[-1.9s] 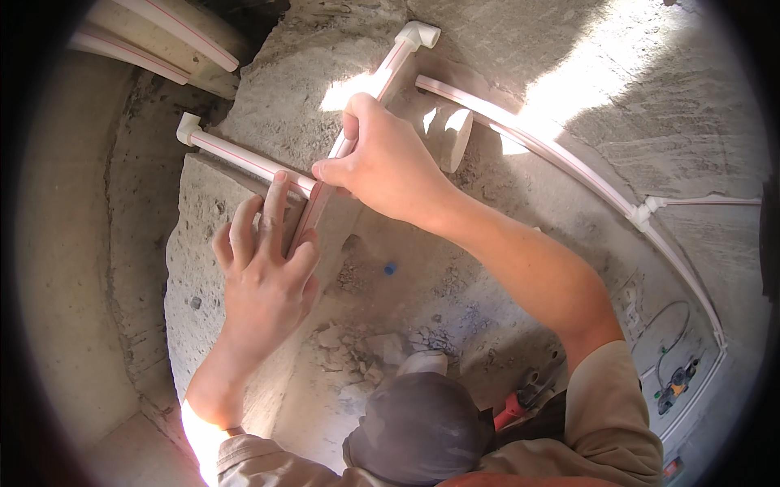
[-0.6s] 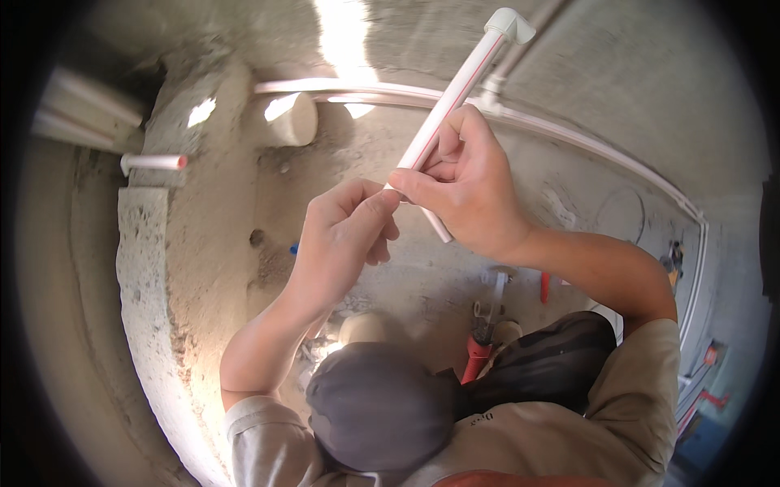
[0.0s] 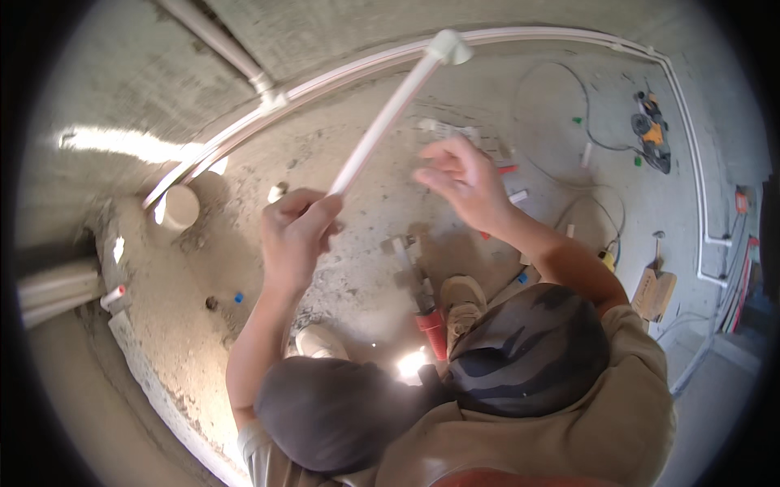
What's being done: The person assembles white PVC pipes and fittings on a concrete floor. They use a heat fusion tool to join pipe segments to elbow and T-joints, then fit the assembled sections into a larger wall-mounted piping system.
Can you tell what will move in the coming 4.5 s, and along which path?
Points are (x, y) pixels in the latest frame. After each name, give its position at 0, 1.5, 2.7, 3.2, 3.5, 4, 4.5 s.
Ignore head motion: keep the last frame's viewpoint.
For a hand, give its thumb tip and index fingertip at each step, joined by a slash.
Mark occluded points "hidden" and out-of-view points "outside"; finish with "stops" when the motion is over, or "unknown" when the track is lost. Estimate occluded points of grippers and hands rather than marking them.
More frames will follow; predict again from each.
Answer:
white pipe with elbow, trimmed to length: (390, 116) (413, 121) (462, 142) (457, 144) (508, 133) stops
red pipe cutter: (494, 201) (390, 210) (431, 189) (423, 190) (473, 196) (530, 230) (536, 226)
left hand: (333, 200)/(341, 210) (353, 199)/(348, 208) (409, 164)/(405, 165) (412, 176)/(404, 176) (297, 138)/(305, 139) (127, 283)/(111, 268) (90, 292)/(86, 279)
right hand: (422, 187)/(439, 157) (399, 251)/(380, 196) (425, 207)/(431, 199) (412, 207)/(423, 211) (476, 219)/(487, 212) (534, 249)/(545, 213) (523, 163)/(526, 142)

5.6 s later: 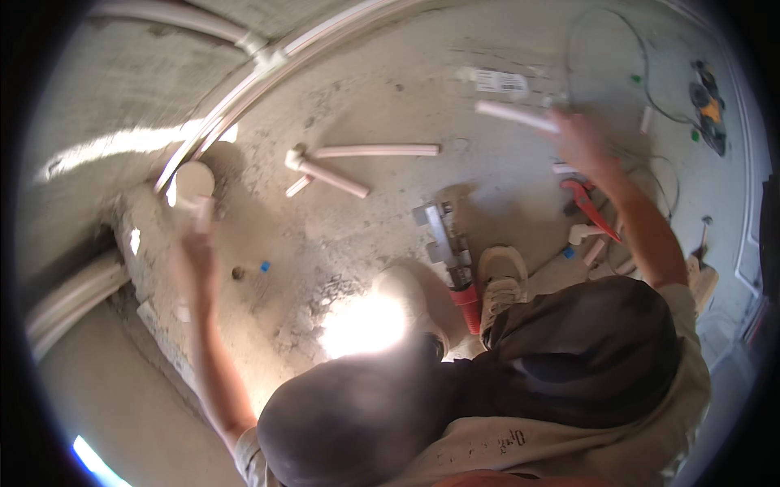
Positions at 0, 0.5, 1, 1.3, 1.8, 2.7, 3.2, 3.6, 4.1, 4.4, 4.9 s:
white pipe with elbow, trimmed to length: (522, 117) (487, 127) (457, 211) (484, 113) (500, 131) (555, 160) (538, 186) (554, 145) (443, 116) (415, 113) (361, 102)
white pipe with elbow: (201, 225) (331, 174) (498, 134) stops
white pipe with elbow: (328, 175) (312, 212) (453, 274) (387, 222) (385, 214) (461, 207) (492, 245) (419, 232) (364, 192) (350, 204) (324, 221)
left hand: (206, 233)/(201, 233) (324, 171)/(322, 186) (459, 237)/(472, 248) (403, 173)/(414, 178) (417, 200)/(397, 202) (406, 233)/(379, 183) (398, 302)/(403, 263) (404, 254)/(397, 250) (365, 195)/(369, 193) (353, 199)/(356, 190) (336, 229)/(329, 219)
right hand: (539, 129)/(551, 125) (499, 146)/(498, 122) (462, 183)/(450, 167) (480, 148)/(470, 141) (493, 167)/(491, 171) (522, 190)/(512, 188) (501, 220)/(495, 220) (530, 173)/(523, 176) (445, 141)/(454, 141) (417, 116)/(422, 130) (549, 163)/(544, 161)

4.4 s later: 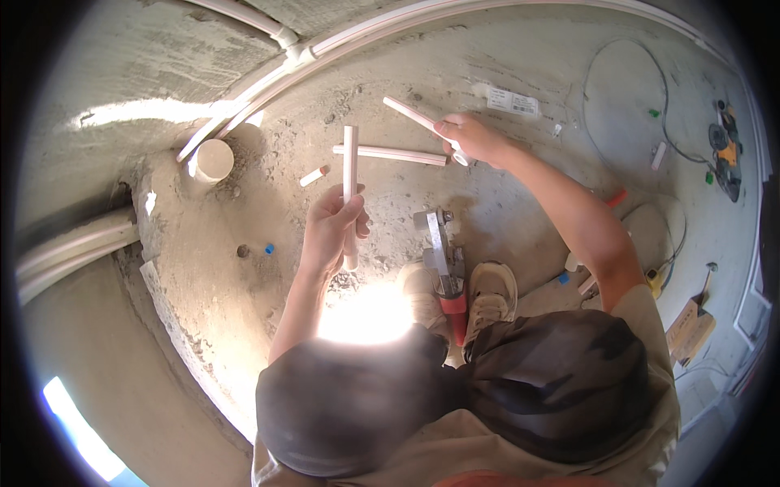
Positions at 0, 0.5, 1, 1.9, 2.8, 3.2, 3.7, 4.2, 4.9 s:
white pipe with elbow, trimmed to length: (425, 122) (379, 101) stops
white pipe with elbow: (351, 197) (328, 212) (379, 120) (362, 198) (377, 229) (351, 227) (346, 219) (364, 200) (371, 186)
short white pipe with elbow: (582, 260) (582, 260) (577, 258) (481, 200) (475, 223) (495, 211) (534, 216) (545, 202) (515, 202)
left hand: (358, 195)/(363, 187) (339, 222)/(335, 212) (378, 118)/(384, 106) (411, 192)/(402, 179) (436, 237)/(410, 230) (393, 220)/(380, 220) (386, 209)/(372, 210) (405, 204)/(394, 195) (418, 212)/(405, 170)
right hand: (430, 126)/(435, 140) (553, 187)/(550, 184) (584, 267)/(582, 255) (478, 185)/(460, 163) (447, 237)/(447, 214) (486, 210)/(481, 191) (517, 196)/(518, 199) (545, 166)/(535, 178) (545, 169)/(530, 166)

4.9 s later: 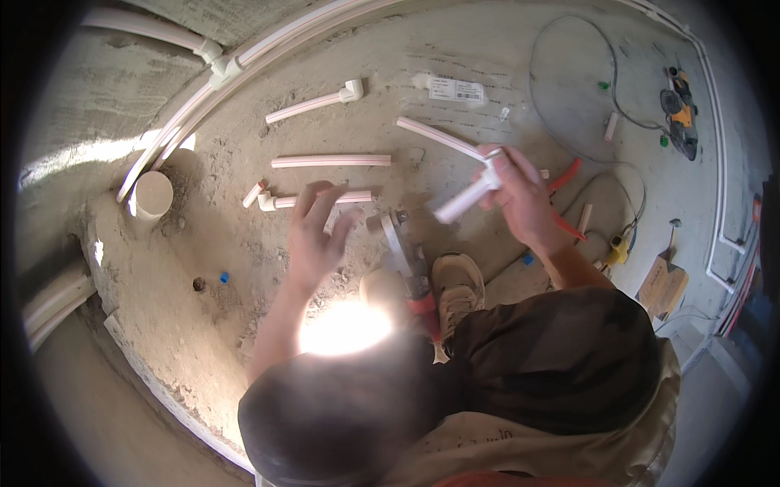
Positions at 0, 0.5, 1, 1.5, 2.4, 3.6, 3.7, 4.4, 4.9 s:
white pipe with elbow: (447, 139) (447, 139) (408, 155) (157, 196) (135, 221) (424, 160) (415, 165) (417, 229) (313, 248)
short white pipe with elbow: (470, 195) (264, 306) (223, 275) (156, 301) (134, 291) (282, 236) (293, 230) (439, 203) (461, 192)
left hand: (369, 220)/(349, 177) (230, 266)/(249, 208) (201, 266)/(230, 240) (155, 291)/(162, 277) (140, 273)/(141, 278) (313, 223)/(320, 204) (318, 220)/(329, 203) (427, 249)/(435, 183) (344, 239)/(338, 234)
right hand: (499, 157)/(482, 155) (464, 188)/(470, 158) (482, 125)/(457, 116) (121, 152)/(134, 155) (120, 222)/(127, 228) (470, 196)/(453, 188) (457, 202)/(442, 191) (445, 213)/(443, 174) (454, 215)/(436, 195)

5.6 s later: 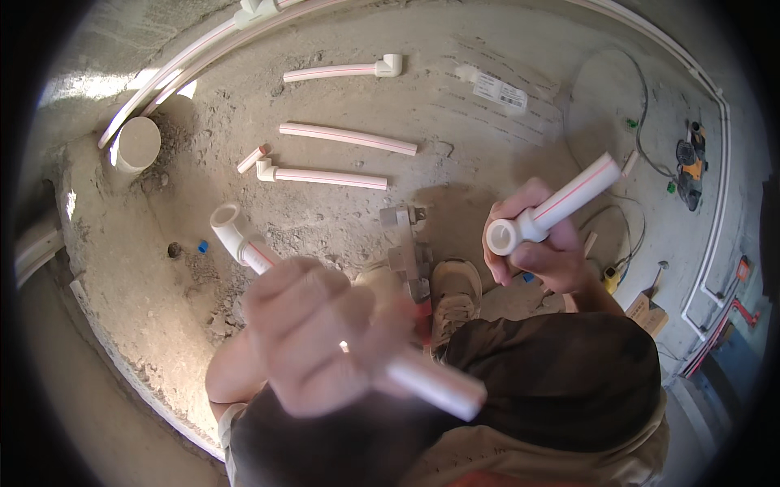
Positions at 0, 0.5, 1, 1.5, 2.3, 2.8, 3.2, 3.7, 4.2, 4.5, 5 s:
white pipe with elbow: (335, 323) (322, 234) (325, 230) (328, 230) (325, 255) (320, 259) (320, 259) (320, 259) (325, 244) stops
short white pipe with elbow: (551, 209) (446, 218) (451, 231) (451, 228) (463, 258) (452, 270) (442, 277) (454, 260) (442, 224) (446, 221) (449, 226)
left hand: (414, 326)/(393, 297) (356, 234)/(341, 232) (367, 234)/(347, 235) (370, 232)/(357, 231) (364, 260)/(351, 259) (356, 264)/(346, 264) (355, 261)/(344, 263) (363, 259)/(350, 262) (370, 235)/(350, 244) (372, 231)/(354, 238) (375, 234)/(357, 239)
right hand: (511, 263)/(496, 221) (436, 229)/(434, 208) (443, 238)/(435, 217) (436, 236)/(431, 213) (437, 263)/(441, 248) (429, 268)/(436, 255) (421, 271)/(433, 256) (432, 263)/(435, 248) (432, 237)/(434, 232) (432, 235)/(432, 227) (437, 239)/(440, 231)

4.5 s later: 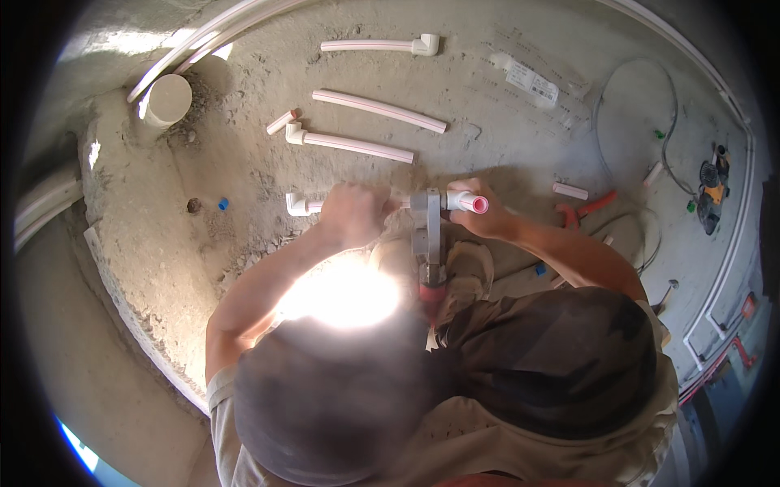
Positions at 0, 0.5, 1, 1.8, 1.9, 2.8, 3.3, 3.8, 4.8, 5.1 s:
white pipe with elbow: (349, 205) (350, 207) (351, 206) (347, 207) (345, 208) (357, 224) (371, 233) (364, 239) (376, 238) (376, 241)
short white pipe with elbow: (467, 202) (470, 208) (471, 205) (467, 208) (463, 209) (540, 237) (530, 263) (517, 279) (523, 275) (517, 275)
left hand: (394, 203)/(375, 208) (396, 206)/(377, 209) (397, 206)/(379, 209) (389, 213)/(374, 212) (381, 213)/(367, 213) (408, 228)/(387, 223) (435, 241)/(410, 231) (427, 249)/(407, 242) (440, 252)/(424, 247) (439, 255)/(423, 249)
right hand: (452, 214)/(452, 206) (456, 218)/(460, 212) (456, 217)/(461, 211) (455, 219)/(454, 198) (458, 216)/(458, 198) (500, 228)/(504, 197) (474, 261)/(486, 221) (469, 274)/(481, 236) (469, 267)/(485, 238) (468, 264)/(480, 239)

